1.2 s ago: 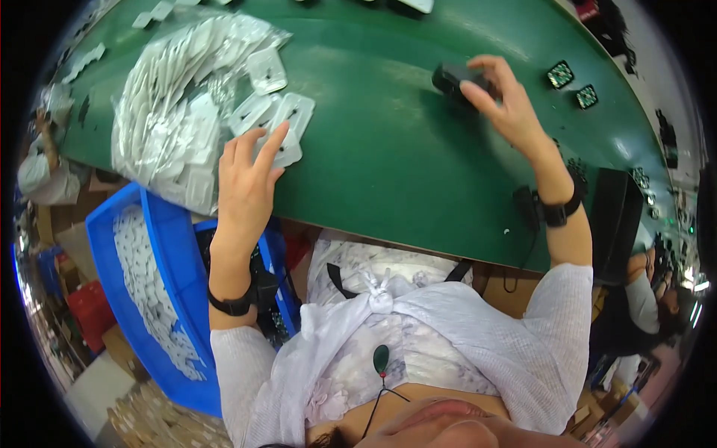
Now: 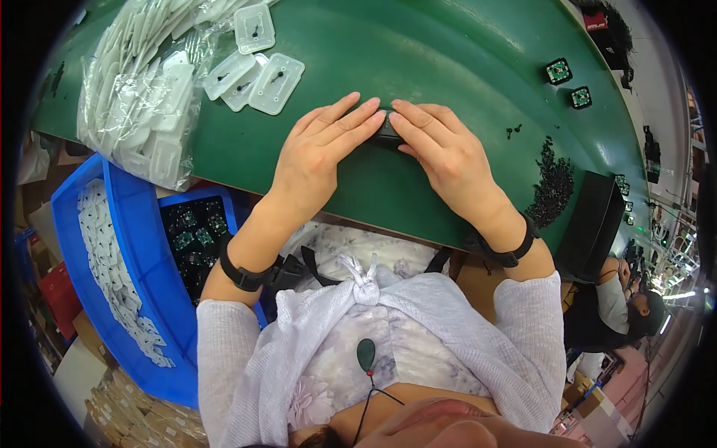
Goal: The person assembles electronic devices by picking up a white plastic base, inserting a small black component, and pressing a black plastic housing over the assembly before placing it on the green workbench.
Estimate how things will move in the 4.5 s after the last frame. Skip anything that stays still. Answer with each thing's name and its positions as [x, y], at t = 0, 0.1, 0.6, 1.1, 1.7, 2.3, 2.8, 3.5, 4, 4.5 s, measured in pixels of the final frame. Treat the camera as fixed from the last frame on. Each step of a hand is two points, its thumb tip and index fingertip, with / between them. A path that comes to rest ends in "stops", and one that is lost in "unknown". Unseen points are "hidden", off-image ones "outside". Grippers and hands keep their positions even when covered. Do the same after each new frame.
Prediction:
black plastic housing: [387, 127] [389, 126] [413, 94] [459, 37] outside outside stops
white plastic base: hidden hidden [423, 118] [450, 60] outside outside stops
black plastic housing: [558, 72] [558, 72] [558, 72] [558, 72] [558, 72] [544, 63] [485, 118] [404, 119] [406, 112] [401, 90]
white plastic base: [276, 83] [276, 83] [276, 83] [276, 83] [302, 92] [363, 118] [407, 115] hidden hidden [412, 113]
left hand: [342, 136]/[379, 112] [345, 139]/[379, 114] [389, 119]/[387, 109] [328, 101]/[303, 65] [288, 120]/[283, 84] [337, 136]/[357, 103] [377, 130]/[396, 91] [353, 124]/[388, 100] [375, 134]/[393, 95] [390, 123]/[384, 112]
right hand: [409, 145]/[397, 115] [410, 144]/[397, 114] [435, 114]/[433, 76] [453, 63]/[461, 29] outside [535, 41]/[547, 50] [484, 131]/[493, 93] [414, 137]/[413, 103] [418, 122]/[419, 88] [413, 112]/[413, 69]

